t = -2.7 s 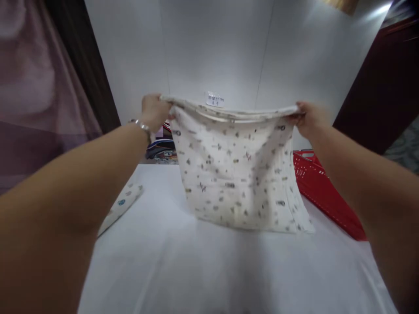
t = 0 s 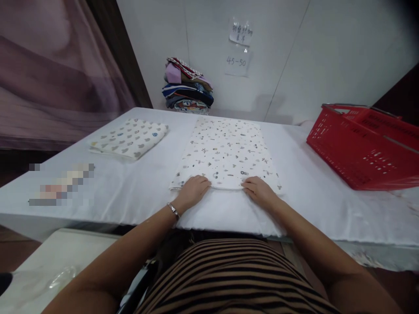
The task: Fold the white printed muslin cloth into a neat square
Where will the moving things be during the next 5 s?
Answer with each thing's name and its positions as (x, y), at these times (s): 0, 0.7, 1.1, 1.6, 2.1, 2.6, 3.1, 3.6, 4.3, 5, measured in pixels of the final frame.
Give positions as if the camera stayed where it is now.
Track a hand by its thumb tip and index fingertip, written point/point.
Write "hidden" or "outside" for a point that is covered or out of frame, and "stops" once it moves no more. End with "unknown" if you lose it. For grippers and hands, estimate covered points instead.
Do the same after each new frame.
left hand: (210, 186)/(211, 186) (206, 179)/(207, 180) (207, 185)/(207, 187) (207, 185)/(208, 186) (206, 188)/(210, 187) (204, 186)/(209, 186) (183, 183)/(196, 178) (171, 191)/(185, 182) (162, 190)/(170, 180) (167, 193)/(170, 190)

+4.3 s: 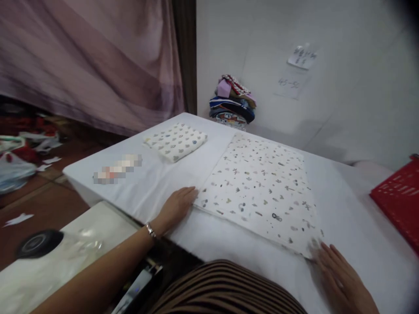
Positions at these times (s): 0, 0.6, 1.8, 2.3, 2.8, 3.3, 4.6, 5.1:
white printed muslin cloth: (262, 181) (264, 183) (263, 185) (264, 185) (261, 183) (260, 182) (256, 178) (251, 179)
left hand: (188, 201)/(198, 192) (192, 206)/(195, 203) (194, 208)/(196, 203) (189, 206)/(192, 205) (186, 206)/(189, 204) (197, 198)/(195, 195) (198, 190)/(194, 186) unknown
right hand: (322, 272)/(319, 250) (219, 212)/(213, 209) (202, 208)/(201, 208) (202, 211)/(199, 208) (206, 214)/(206, 216) (211, 213)/(206, 211) (302, 194)/(307, 193) unknown

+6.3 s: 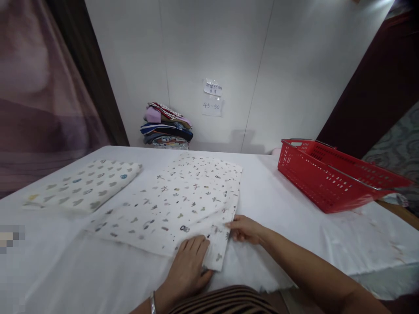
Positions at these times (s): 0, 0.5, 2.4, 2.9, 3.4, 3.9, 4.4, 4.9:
white printed muslin cloth: (187, 197) (187, 198) hidden (198, 140) (213, 162) (211, 185) stops

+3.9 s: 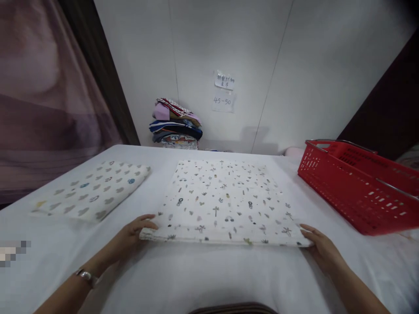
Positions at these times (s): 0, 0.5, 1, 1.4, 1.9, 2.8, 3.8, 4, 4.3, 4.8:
left hand: (150, 230)/(154, 228) (154, 251)/(161, 237) (168, 247)/(174, 236) (174, 248)/(181, 236) (178, 239)/(183, 232) (184, 157)/(183, 156) (166, 239)/(178, 227) (164, 241)/(178, 230) (168, 243)/(182, 234) (169, 244)/(180, 235)
right hand: (301, 230)/(301, 224) (302, 244)/(302, 225) (312, 246)/(298, 236) (313, 246)/(299, 233) (314, 228)/(305, 222) (292, 165)/(288, 163) (303, 230)/(295, 227) (303, 233)/(295, 230) (305, 236)/(295, 232) (306, 239)/(296, 234)

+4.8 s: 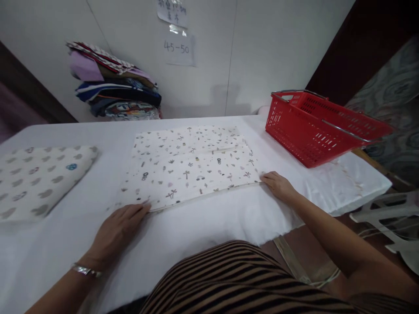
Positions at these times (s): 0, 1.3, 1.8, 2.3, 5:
white printed muslin cloth: (190, 161) (196, 170) (196, 168) (196, 166) (164, 64)
left hand: (136, 218)/(149, 207) (95, 236)/(107, 229) (110, 225)/(107, 232) (113, 225)/(110, 222) outside

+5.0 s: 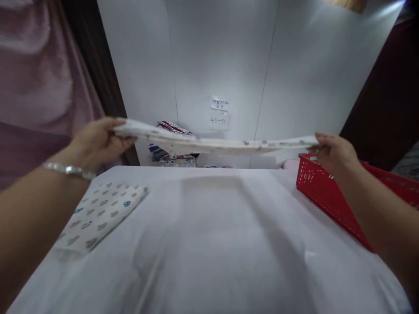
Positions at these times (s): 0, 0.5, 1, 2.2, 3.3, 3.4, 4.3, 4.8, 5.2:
white printed muslin cloth: (223, 145) (220, 205) (220, 220) (223, 221) (224, 222) (224, 222) (220, 223) (219, 219) (218, 218)
left hand: (125, 125)/(126, 124) (149, 246)/(149, 249) (139, 276)/(130, 287) (220, 271)/(221, 268) (220, 268)/(219, 268) (219, 264)/(218, 265) (227, 276)/(234, 271) (224, 272)/(239, 266) (230, 271)/(240, 268)
right hand: (315, 140)/(319, 136) (303, 237)/(303, 233) (312, 258)/(309, 256) (250, 265)/(245, 261) (254, 270)/(245, 265) (255, 271)/(245, 264) (257, 272)/(247, 267) (261, 268)/(252, 259) (270, 262)/(265, 261)

